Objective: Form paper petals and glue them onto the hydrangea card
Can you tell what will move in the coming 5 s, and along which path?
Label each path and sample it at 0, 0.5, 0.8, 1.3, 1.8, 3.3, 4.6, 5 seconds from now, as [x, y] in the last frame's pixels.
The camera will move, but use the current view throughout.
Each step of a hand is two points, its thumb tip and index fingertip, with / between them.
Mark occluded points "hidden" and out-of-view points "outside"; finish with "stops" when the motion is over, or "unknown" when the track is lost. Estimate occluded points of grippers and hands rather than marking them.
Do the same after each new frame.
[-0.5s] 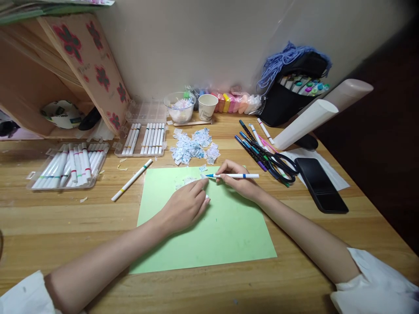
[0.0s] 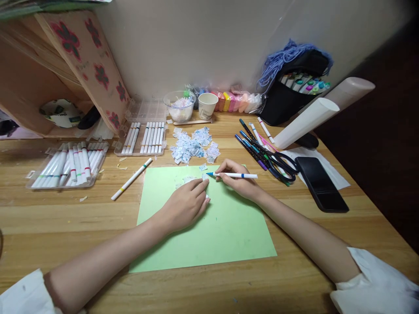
white marker with dark blue band: [233, 175] [234, 174] [237, 173] [235, 175] [237, 175] [218, 200] [230, 185] [232, 183]
small blue-tinted paper petal: hidden hidden hidden hidden hidden [189, 179] [201, 185] [201, 182]
left hand: [209, 201]/[205, 199] [209, 201]/[205, 197] [209, 201]/[206, 199] [210, 199]/[205, 199] [204, 192]/[200, 195] [186, 190]/[187, 191] [199, 208]/[199, 204] [200, 206]/[197, 206]
right hand: [218, 175]/[219, 175] [219, 174]/[220, 175] [221, 171]/[222, 173] [220, 175]/[220, 176] [222, 170]/[218, 173] [206, 198]/[198, 197] [215, 182]/[214, 184] [218, 182]/[216, 184]

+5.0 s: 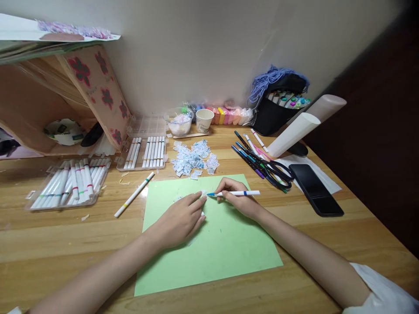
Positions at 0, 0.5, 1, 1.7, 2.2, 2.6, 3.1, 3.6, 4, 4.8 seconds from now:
white marker with dark blue band: [234, 194] [235, 193] [237, 191] [234, 197] [234, 197] [234, 198] [225, 194] [217, 139] [190, 110] [216, 151]
small blue-tinted paper petal: [204, 194] [205, 193] [206, 193] [206, 194] [206, 194] [208, 195] [210, 194] [204, 140] hidden hidden
left hand: [205, 219]/[201, 219] [204, 218]/[199, 220] [204, 218]/[200, 218] [205, 218]/[200, 219] [205, 218]/[200, 220] [202, 213]/[202, 212] [201, 213]/[199, 214] [197, 211]/[198, 214] stops
right hand: [220, 193]/[218, 195] [224, 188]/[218, 197] [224, 185]/[218, 193] [222, 191]/[215, 197] [220, 190]/[215, 197] [218, 191]/[214, 200] [215, 195]/[219, 198] [205, 142]/[210, 143] [190, 116]/[186, 114] [206, 157]/[211, 152]

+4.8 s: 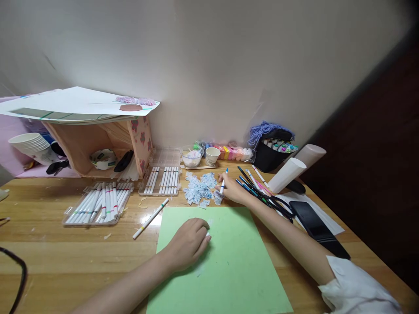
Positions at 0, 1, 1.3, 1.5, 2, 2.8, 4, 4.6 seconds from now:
white marker with dark blue band: [223, 183] [220, 190] [223, 221] [224, 213] [239, 217] [239, 221] [243, 220] [235, 226]
small blue-tinted paper petal: [217, 189] [209, 192] [215, 222] [215, 218] [216, 223] [216, 224] [216, 223] hidden
left hand: [208, 237]/[208, 242] [188, 209]/[192, 220] [185, 206]/[192, 211] [185, 206]/[192, 213] [214, 242]/[215, 241] [216, 245]/[217, 240] [216, 245]/[215, 240] [192, 214]/[191, 227]
right hand: [215, 187]/[219, 183] [214, 196]/[216, 195] [221, 225]/[220, 227] [218, 218]/[221, 218] [231, 211]/[223, 212] [226, 220]/[224, 223] [230, 217]/[227, 220] [224, 224]/[216, 220]

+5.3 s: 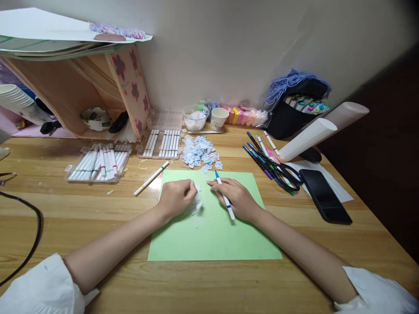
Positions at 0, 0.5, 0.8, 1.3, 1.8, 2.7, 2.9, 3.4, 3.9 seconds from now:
white marker with dark blue band: [225, 196] [216, 232] [222, 208] [227, 225] [226, 200] [223, 191] [223, 191] [227, 190] [229, 189]
left hand: [193, 184]/[187, 198] [194, 218]/[197, 197] [221, 253]/[226, 243] [180, 209]/[187, 206] [187, 180]/[183, 180] [199, 205]/[204, 197] stops
right hand: [220, 193]/[212, 193] [208, 232]/[211, 239] [218, 211]/[216, 215] [212, 231]/[221, 232] [215, 199]/[213, 199] [216, 191]/[210, 188] [215, 191]/[210, 190] [217, 190]/[212, 190] [218, 189]/[214, 189]

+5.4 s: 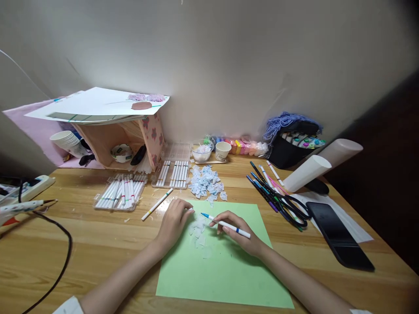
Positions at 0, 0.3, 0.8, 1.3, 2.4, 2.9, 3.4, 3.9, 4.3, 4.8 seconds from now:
white marker with dark blue band: [227, 226] [225, 225] [230, 223] [257, 255] hidden [167, 172] stops
white marker with light blue band: [266, 175] [266, 175] [266, 175] [266, 175] [266, 175] [264, 170] [226, 215] [248, 247] [237, 232] [238, 231]
white marker cap: [189, 210] [195, 216] [209, 215] [258, 236] hidden hidden hidden hidden hidden hidden
left hand: [192, 210]/[191, 211] [197, 217]/[198, 219] [214, 219]/[210, 216] [242, 232]/[222, 237] [173, 175]/[167, 177] [227, 195]/[225, 197] [207, 220]/[206, 222] [219, 271]/[212, 274] [215, 253]/[215, 245] [215, 252]/[216, 246]
right hand: [223, 226]/[216, 222] [222, 225]/[213, 223] [232, 219]/[221, 223] [264, 258]/[260, 268] [233, 190]/[230, 189] [267, 179]/[267, 176] [232, 208]/[234, 208] [231, 240]/[228, 239] [223, 229]/[221, 228] [226, 227]/[222, 226]

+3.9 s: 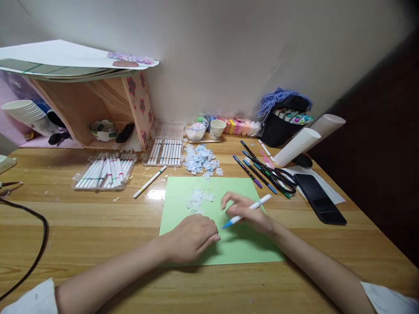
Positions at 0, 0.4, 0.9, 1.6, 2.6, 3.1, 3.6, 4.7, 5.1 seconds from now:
white marker with light blue band: [247, 211] [234, 201] [234, 201] [237, 201] [242, 197] [225, 192] [241, 172] [234, 189] [234, 188]
small light blue paper petal: hidden [210, 197] [211, 198] [211, 198] [211, 196] [211, 196] [228, 175] stops
left hand: [219, 236]/[211, 241] [213, 222]/[212, 216] [213, 221]/[213, 217] [213, 221]/[212, 218] [214, 221]/[213, 217] [213, 222]/[215, 215] [212, 219]/[208, 218] stops
right hand: [230, 205]/[226, 206] [220, 199]/[218, 200] [223, 198]/[219, 198] [225, 198]/[221, 198] [228, 193]/[226, 194] [214, 195]/[216, 193] [231, 172]/[233, 170] [227, 188]/[227, 189] [228, 188]/[227, 190]

